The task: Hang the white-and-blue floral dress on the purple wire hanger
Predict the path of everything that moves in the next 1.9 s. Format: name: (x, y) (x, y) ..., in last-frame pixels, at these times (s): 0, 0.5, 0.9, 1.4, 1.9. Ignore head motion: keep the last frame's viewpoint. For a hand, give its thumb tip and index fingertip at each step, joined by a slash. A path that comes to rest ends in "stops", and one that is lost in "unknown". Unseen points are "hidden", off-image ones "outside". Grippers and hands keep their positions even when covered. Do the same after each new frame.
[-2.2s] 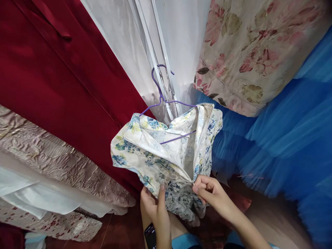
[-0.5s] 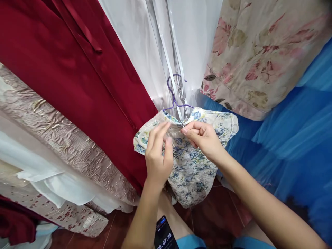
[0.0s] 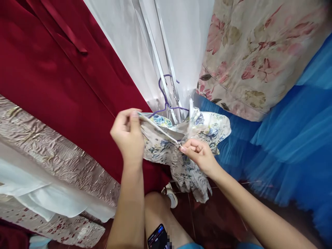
white-and-blue floral dress: (184, 145) (187, 164) (199, 198) (230, 207) (218, 168)
left hand: (137, 115)/(141, 114) (145, 144)/(146, 147) (188, 164)/(191, 162) (216, 185)/(218, 177) (188, 170)/(191, 172)
right hand: (182, 147)/(185, 153) (182, 167)/(187, 174) (210, 170)/(201, 177) (224, 179)/(223, 176) (206, 109)/(212, 109)

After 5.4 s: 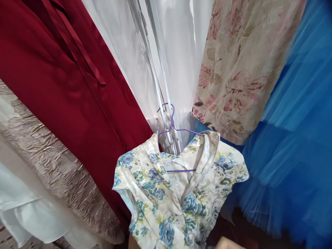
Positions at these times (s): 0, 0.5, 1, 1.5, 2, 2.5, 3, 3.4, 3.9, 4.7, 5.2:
white-and-blue floral dress: hidden (179, 186) (170, 184) (172, 185) (181, 181) (183, 172) (184, 172) (185, 171) (182, 177) (185, 182) (188, 177)

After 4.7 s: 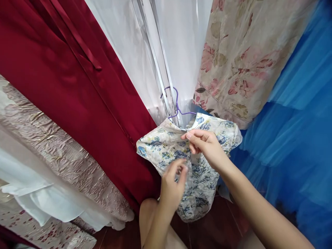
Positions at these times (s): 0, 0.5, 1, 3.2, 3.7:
white-and-blue floral dress: (191, 163) (193, 158) (191, 148) (232, 210) (199, 188)
left hand: (185, 169)/(186, 161) (185, 130)/(186, 134) (133, 126)/(137, 128) (197, 206)/(193, 204) (147, 172)/(152, 175)
right hand: (187, 134)/(181, 140) (187, 138)/(187, 146) (195, 151)/(194, 159) (228, 183)/(222, 181) (202, 160)/(196, 147)

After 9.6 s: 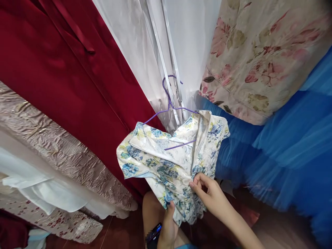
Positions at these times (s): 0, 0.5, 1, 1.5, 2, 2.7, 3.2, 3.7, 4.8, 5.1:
white-and-blue floral dress: (175, 166) (176, 165) (182, 165) (182, 155) (181, 158) (182, 157) (191, 148) (206, 181) (235, 192) (214, 177)
left hand: (167, 199)/(173, 185) (180, 194)/(175, 183) (169, 196)/(164, 191) (196, 190)/(200, 197) (194, 204)/(202, 201) (168, 122)/(169, 125) (131, 134)/(133, 136) (167, 155)/(168, 158) (217, 209)/(215, 195) (191, 175)/(195, 171)
right hand: (191, 183)/(195, 189) (195, 181)/(200, 190) (195, 185)/(204, 197) (194, 170)/(203, 184) (179, 124)/(184, 136) (177, 135)/(183, 142) (179, 159)/(186, 166) (198, 173)/(206, 181) (246, 150)/(244, 158) (212, 109)/(213, 117)

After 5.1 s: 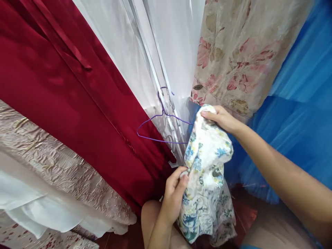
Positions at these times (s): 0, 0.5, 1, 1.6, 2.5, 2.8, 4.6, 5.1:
white-and-blue floral dress: (207, 176) (195, 162) (185, 152) (188, 155) (174, 170) hidden hidden hidden
purple wire hanger: (166, 124) (166, 124) (166, 124) (168, 122) (134, 134) hidden hidden hidden
left hand: (187, 177)/(192, 173) (162, 176)/(164, 179) (137, 140)/(140, 141) (145, 129)/(142, 124) (125, 151)/(125, 148) unknown
right hand: (201, 115)/(203, 122) (188, 117)/(188, 123) unknown

